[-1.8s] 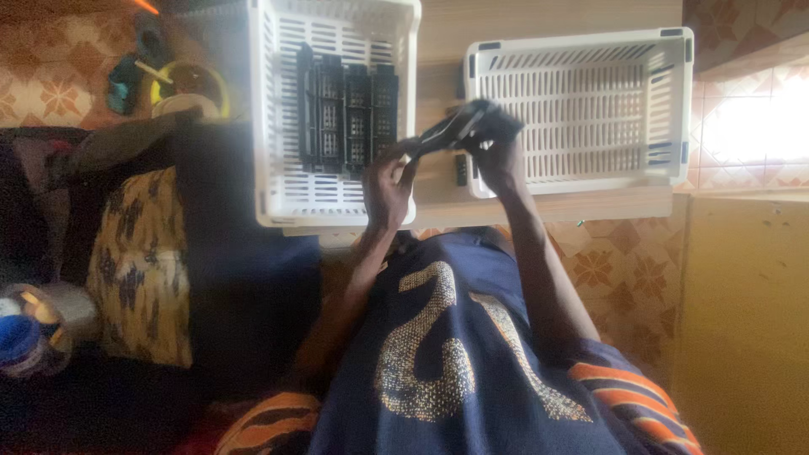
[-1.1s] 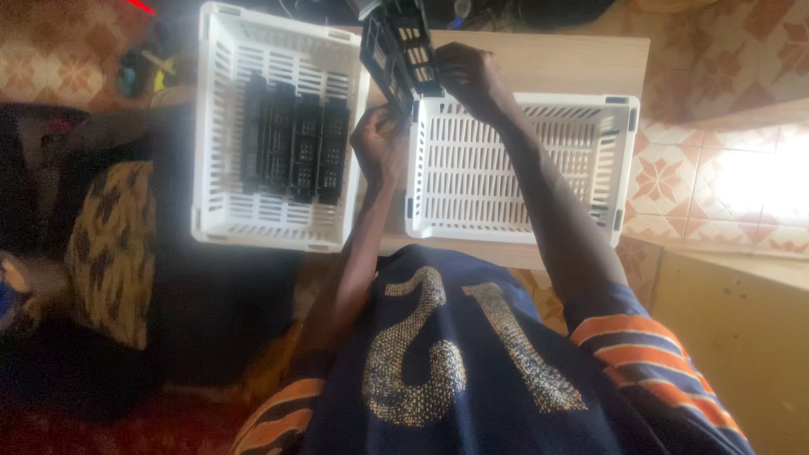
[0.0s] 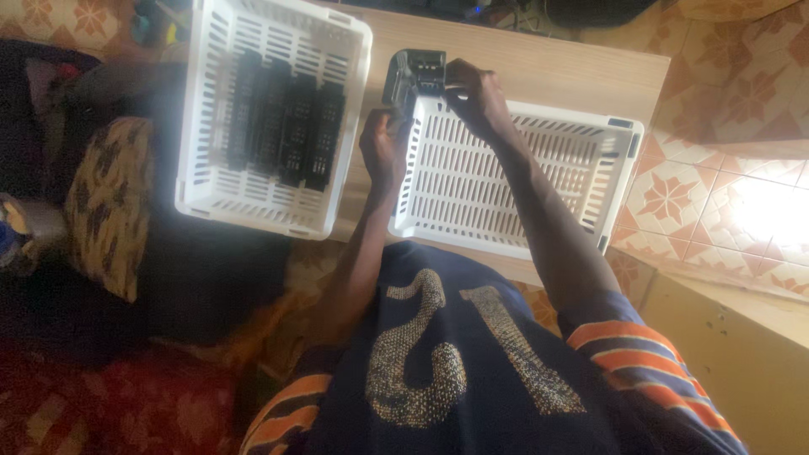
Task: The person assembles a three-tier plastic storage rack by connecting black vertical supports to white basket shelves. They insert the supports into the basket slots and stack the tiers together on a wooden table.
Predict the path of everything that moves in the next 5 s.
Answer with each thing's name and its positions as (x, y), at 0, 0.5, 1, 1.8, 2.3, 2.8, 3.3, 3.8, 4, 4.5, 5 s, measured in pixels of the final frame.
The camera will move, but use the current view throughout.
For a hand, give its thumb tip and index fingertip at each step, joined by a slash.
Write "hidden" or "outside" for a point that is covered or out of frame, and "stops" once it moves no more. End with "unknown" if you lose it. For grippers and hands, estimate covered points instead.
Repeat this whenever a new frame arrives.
black L-shaped corner support: (411, 77) (388, 71) (386, 86) (413, 88) (415, 92) (429, 106) stops
black L-shaped corner support: (255, 114) (255, 114) (255, 114) (255, 114) (255, 114) (255, 114) (255, 114) (276, 153) (298, 171) (372, 210) (570, 206)
left hand: (411, 120)/(398, 113) (406, 113)/(399, 110) (407, 124)/(399, 112) (412, 124)/(398, 122) (415, 129)/(399, 132) (376, 169)/(384, 150) (251, 157)/(208, 136) (259, 175)/(265, 172) (257, 196)/(271, 181) (335, 232)/(332, 217) (522, 206)/(535, 186)
right hand: (448, 89)/(442, 78) (367, 47)/(389, 51) (383, 52)/(403, 75) (446, 104)/(441, 96) (444, 102)/(440, 94) (446, 155)/(446, 145) (329, 202)/(327, 194) (278, 208)/(292, 183) (297, 196)/(302, 193) (365, 233)/(374, 219) (552, 224)/(556, 223)

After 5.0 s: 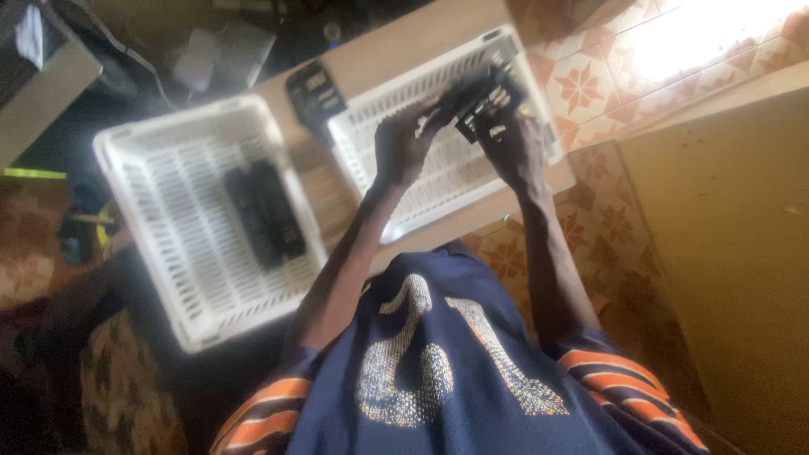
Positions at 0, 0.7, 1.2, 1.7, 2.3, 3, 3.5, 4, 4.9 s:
black L-shaped corner support: (478, 99) outside (522, 5) (523, 4) outside (520, 23) (519, 26) (525, 10) (521, 12)
left hand: (440, 118)/(436, 97) (499, 5)/outside (491, 18)/(492, 1) (496, 16)/outside (497, 20)/outside (489, 29)/(486, 16) (487, 35)/(485, 26) (493, 40)/(490, 31) (424, 151)/(425, 145)
right hand: (478, 122)/(481, 120) (529, 25)/(529, 22) (525, 36)/(522, 40) (525, 36)/(522, 31) (526, 39)/(522, 33) (520, 57)/(523, 56) (513, 63)/(518, 63) outside (525, 57)/(551, 46)

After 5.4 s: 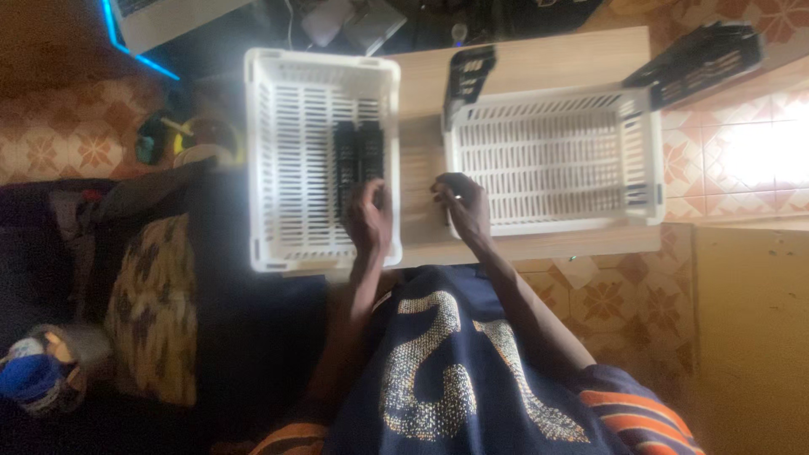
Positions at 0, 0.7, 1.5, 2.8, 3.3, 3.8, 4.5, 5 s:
flat black slotted support: (346, 168) (337, 164) (432, 190) (710, 172) (691, 170) (674, 181) (698, 166) (692, 165)
left hand: (386, 185)/(381, 187) (325, 188)/(322, 182) (400, 211)/(407, 196) (653, 198)/(667, 155) (662, 193)/(672, 156) (669, 191)/(670, 164) (663, 187)/(668, 161) (637, 201)/(650, 158)
right hand: (440, 184)/(437, 179) (375, 214)/(371, 198) (432, 203)/(427, 192) (710, 171)/(704, 172) (681, 176)/(678, 176) (665, 178)/(664, 175) (670, 176)/(670, 168) (659, 170)/(664, 171)

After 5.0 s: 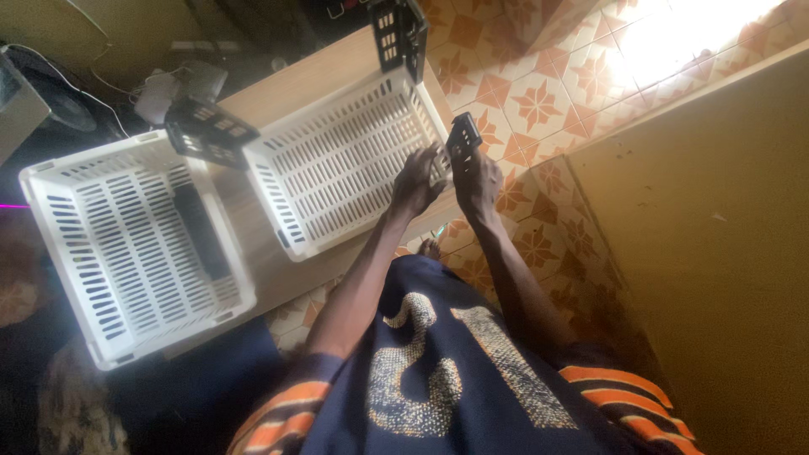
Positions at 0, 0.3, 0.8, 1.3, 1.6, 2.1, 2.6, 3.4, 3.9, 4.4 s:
flat black slotted support: (463, 139) (479, 145) stops
flat black slotted support: (201, 231) (201, 231) (201, 231) (201, 231) (206, 228) (203, 268) (216, 279) (233, 253) (244, 246) (244, 247)
left hand: (447, 183)/(437, 142) (404, 233)/(401, 211) (313, 289)/(311, 272) (213, 264)/(202, 270) (211, 241)/(205, 245) (222, 288)/(231, 284) (235, 302)/(228, 272) (262, 256)/(233, 239) (271, 248)/(251, 233) (269, 238)/(245, 229)
right hand: (451, 149)/(459, 147) (450, 185)/(472, 175) (330, 254)/(334, 250) (247, 296)/(244, 291) (255, 295)/(253, 290) (216, 297)/(234, 273) (259, 278)/(257, 277) (304, 248)/(289, 226) (300, 245)/(286, 223) (292, 254)/(277, 226)

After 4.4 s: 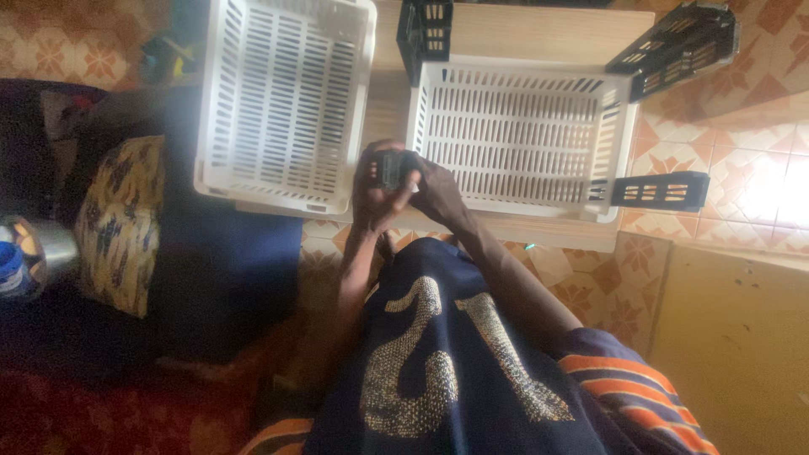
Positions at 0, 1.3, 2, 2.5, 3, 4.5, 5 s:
flat black slotted support: (393, 168) (400, 162) (423, 171) stops
white slotted plastic basket: (286, 99) (286, 99) (306, 105) (315, 108) (345, 118) (549, 172) (550, 122)
left hand: (414, 172)/(398, 150) (414, 151)/(403, 146) (284, 207)/(282, 214) (271, 220)/(264, 208) (228, 207)/(220, 189) (357, 148)/(362, 104) (412, 87)/(398, 43)
right hand: (399, 188)/(401, 155) (401, 180)/(404, 165) (374, 231)/(384, 229) (322, 205)/(357, 170) (370, 226)/(379, 215) (635, 293)/(657, 318) (671, 219)/(718, 221)

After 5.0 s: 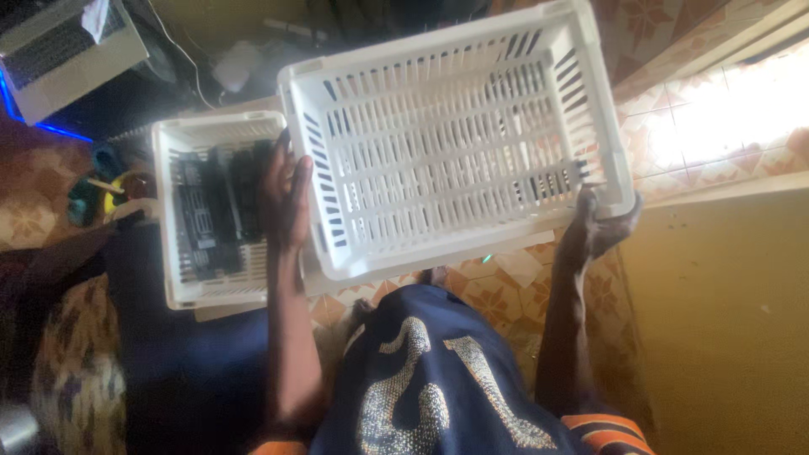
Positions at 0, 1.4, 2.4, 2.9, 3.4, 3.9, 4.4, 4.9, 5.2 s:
white slotted plastic basket: (455, 145) (422, 123) (417, 123) (448, 145) (432, 143) (441, 150) stops
left hand: (308, 160)/(286, 127) (343, 134)/(329, 66) (352, 140)/(339, 81) (332, 130)/(316, 84) (333, 187)/(332, 149) (371, 178)/(373, 146) (597, 226)/(580, 129) (598, 198)/(563, 132) (621, 212)/(570, 128)
right hand: (587, 192)/(626, 181) (312, 141)/(309, 88) (318, 140)/(304, 92) (363, 145)/(375, 128) (433, 161)/(439, 146) (665, 166)/(659, 152) (548, 172)/(554, 165) (543, 171)/(549, 167) (556, 166)/(567, 157)

